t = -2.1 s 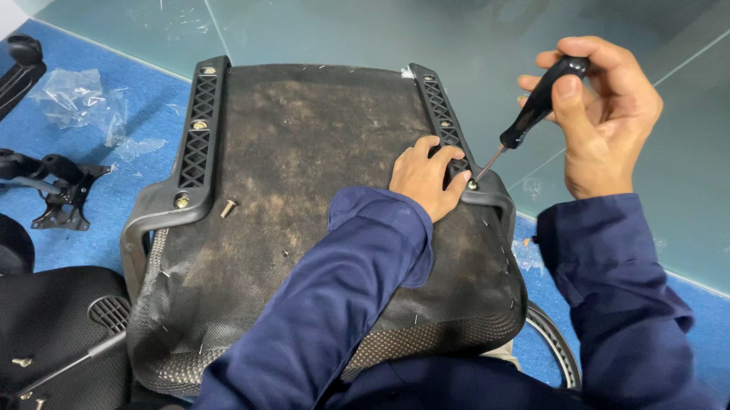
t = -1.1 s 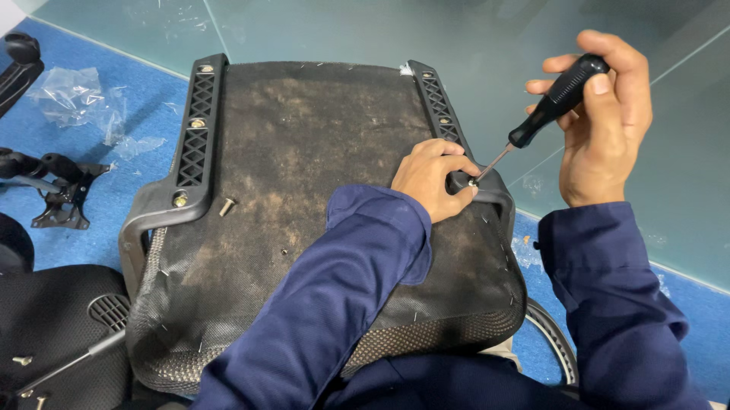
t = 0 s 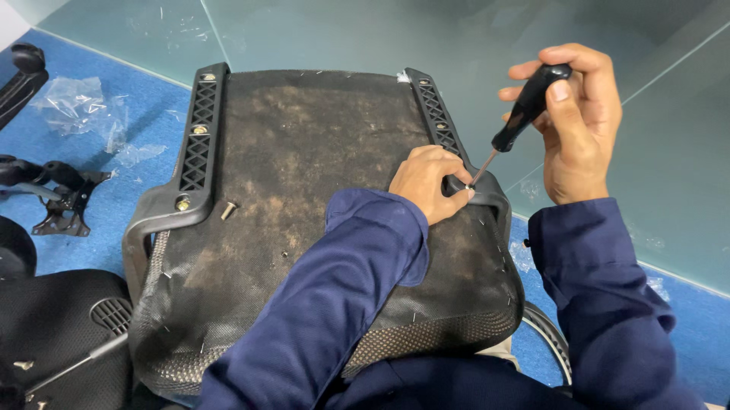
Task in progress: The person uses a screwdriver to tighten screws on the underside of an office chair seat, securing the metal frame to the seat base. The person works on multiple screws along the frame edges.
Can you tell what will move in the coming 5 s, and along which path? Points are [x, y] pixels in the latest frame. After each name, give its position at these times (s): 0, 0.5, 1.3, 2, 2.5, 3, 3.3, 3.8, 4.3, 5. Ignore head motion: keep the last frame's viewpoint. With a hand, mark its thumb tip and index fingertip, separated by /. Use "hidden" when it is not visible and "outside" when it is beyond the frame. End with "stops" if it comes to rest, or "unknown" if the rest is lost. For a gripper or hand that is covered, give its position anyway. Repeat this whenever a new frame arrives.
black-handled screwdriver: [520, 118] [525, 122] [537, 120] [538, 125] [541, 122] [541, 120] [542, 120] [524, 101] [515, 92] [500, 106]
metal screw: [470, 188] [470, 187] [473, 188] [474, 188] [474, 187] [470, 186] [472, 182] [473, 174] stops
right hand: [554, 81]/[549, 62] [572, 89]/[561, 68] [561, 85]/[576, 52] [575, 98]/[575, 61] [588, 88]/[592, 55] [590, 81]/[591, 59] [572, 93]/[582, 61] [527, 60]/[546, 32] [522, 54]/[550, 19] [495, 69]/[507, 35]

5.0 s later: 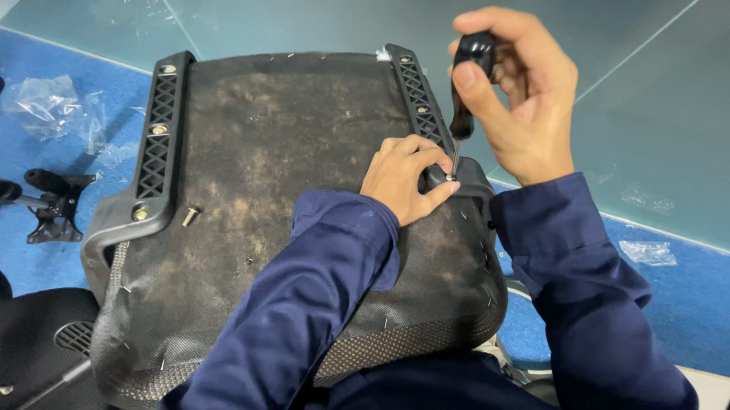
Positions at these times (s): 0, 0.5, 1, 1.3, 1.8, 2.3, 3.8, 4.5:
black-handled screwdriver: [464, 107] [474, 110] [518, 101] [534, 108] [529, 113] [518, 124] [485, 128] [511, 122]
right hand: [454, 66]/[466, 25] [472, 77]/[490, 35] [534, 60]/[565, 19] [574, 80]/[607, 40] [544, 82]/[597, 40] [525, 98]/[582, 60] [510, 85]/[500, 49] [530, 67]/[548, 46]

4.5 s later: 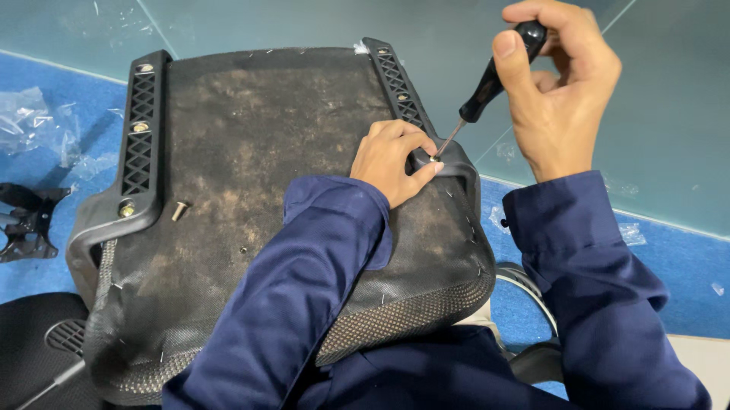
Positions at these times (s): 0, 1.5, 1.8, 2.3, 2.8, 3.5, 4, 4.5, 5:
black-handled screwdriver: [486, 90] [479, 81] [474, 85] [479, 85] [474, 76] [481, 71] [470, 78] [455, 79] [456, 66]
right hand: [499, 35]/[514, 16] [510, 6]/[496, 6] [502, 40]/[504, 10] [499, 29]/[505, 2] [499, 11]/outside [526, 6]/outside [500, 19]/outside [478, 16]/outside outside

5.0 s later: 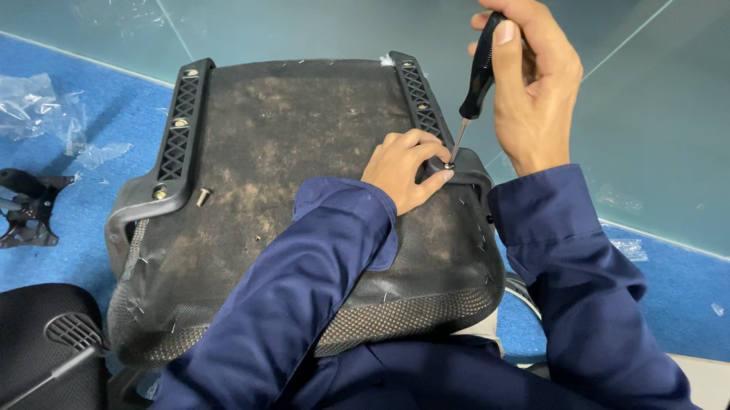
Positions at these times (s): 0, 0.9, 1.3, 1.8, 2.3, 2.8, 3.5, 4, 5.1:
black-handled screwdriver: [479, 87] [490, 96] [487, 98] [497, 98] [492, 100] [487, 97] [489, 88] [497, 81] [503, 94]
left hand: [447, 177]/[445, 161] [448, 178]/[444, 162] [447, 179]/[445, 163] [449, 177]/[445, 163] [446, 178]/[444, 164] [446, 178]/[444, 162] [445, 175]/[443, 160] [446, 174]/[444, 160] [450, 176]/[444, 146]
right hand: [501, 23]/[487, 3] [524, 40]/[506, 18] [507, 49]/[505, 21] [532, 47]/[520, 24] [532, 49]/[512, 38] [514, 54]/[510, 29] [479, 54]/[507, 18] [503, 40]/[526, 3] [539, 37]/[533, 25]

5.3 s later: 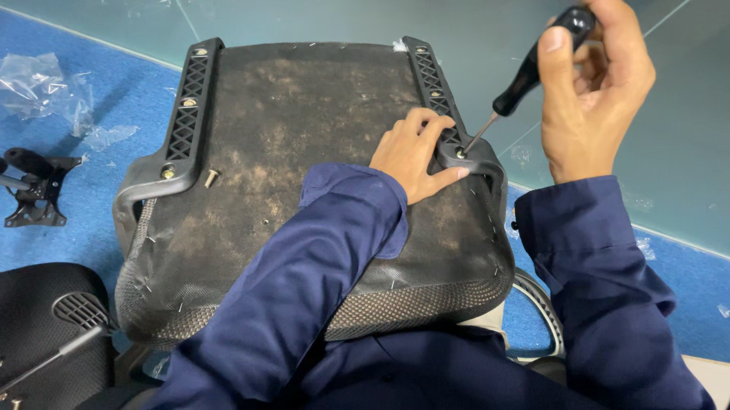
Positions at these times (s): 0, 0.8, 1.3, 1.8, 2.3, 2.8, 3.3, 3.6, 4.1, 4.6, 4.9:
black-handled screwdriver: [525, 81] [524, 83] [519, 89] [540, 81] [539, 82] [538, 84] [536, 85] [535, 75] [514, 70] [507, 65] [505, 67]
left hand: [462, 174]/[448, 125] [463, 171]/[447, 129] [462, 173]/[447, 129] [462, 172]/[447, 129] [463, 173]/[447, 130] [462, 174]/[465, 141] [461, 173]/[458, 140] stops
right hand: [555, 25]/[575, 0] [540, 41]/[562, 22] [567, 52]/[556, 27] [531, 74]/[604, 18] [527, 70]/[603, 20] [531, 79]/[597, 28] [566, 29]/[581, 15] [575, 8]/[570, 2] [522, 8]/outside [557, 6]/outside [574, 10]/outside

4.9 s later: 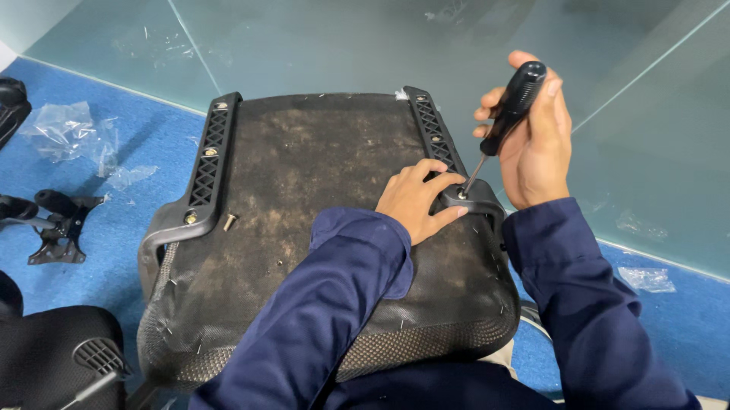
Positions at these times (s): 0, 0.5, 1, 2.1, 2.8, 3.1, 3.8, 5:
black-handled screwdriver: [502, 125] [499, 122] [517, 127] [535, 127] [501, 166] [497, 164] [500, 163] [503, 169]
metal screw: [462, 195] [463, 198] [465, 200] [466, 199] [464, 194] [463, 194] hidden [461, 178]
left hand: [462, 213]/[459, 182] [462, 211]/[460, 179] [463, 211]/[461, 179] [464, 211]/[446, 157] [461, 214]/[462, 188] [467, 216]/[457, 191] [465, 199]/[454, 189] [463, 171]/[453, 176]
right hand: [560, 82]/[515, 61] [541, 90]/[526, 53] [575, 99]/[542, 66] [575, 115]/[579, 76] [475, 155]/[484, 158] [468, 164]/[476, 150] [470, 178]/[480, 150] [475, 167]/[501, 148]

